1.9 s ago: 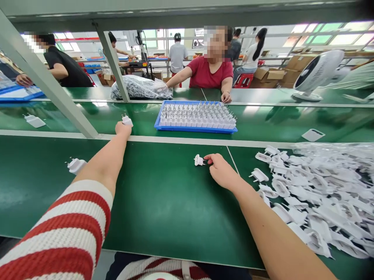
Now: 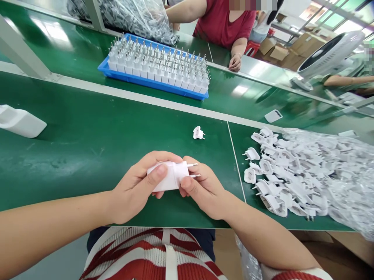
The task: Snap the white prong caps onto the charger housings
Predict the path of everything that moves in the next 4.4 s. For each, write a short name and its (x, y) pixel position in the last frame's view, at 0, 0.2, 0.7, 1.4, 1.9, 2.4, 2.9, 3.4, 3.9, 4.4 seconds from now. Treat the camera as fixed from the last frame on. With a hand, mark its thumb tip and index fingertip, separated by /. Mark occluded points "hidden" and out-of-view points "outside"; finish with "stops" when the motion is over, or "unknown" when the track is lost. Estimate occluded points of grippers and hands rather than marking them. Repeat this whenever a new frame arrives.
white charger with prong cap: (169, 176) (168, 171) (167, 164) (166, 181) (169, 159) (200, 93) (162, 129) (167, 133) (159, 137) (175, 88)
left hand: (166, 169)/(182, 164) (164, 161)/(178, 160) (164, 174)/(174, 148) (168, 189)/(186, 169) (170, 157)/(176, 151) (163, 151)/(153, 123) (139, 126)/(134, 111) (139, 123)/(134, 109) (137, 121)/(134, 109) (139, 124)/(135, 112)
right hand: (178, 182)/(182, 193) (169, 184)/(170, 184) (176, 176)/(179, 160) (173, 184)/(182, 192) (165, 182)/(181, 150) (194, 101)/(206, 83) (160, 134)/(172, 110) (169, 139)/(155, 138) (164, 137)/(163, 123) (174, 85)/(170, 76)

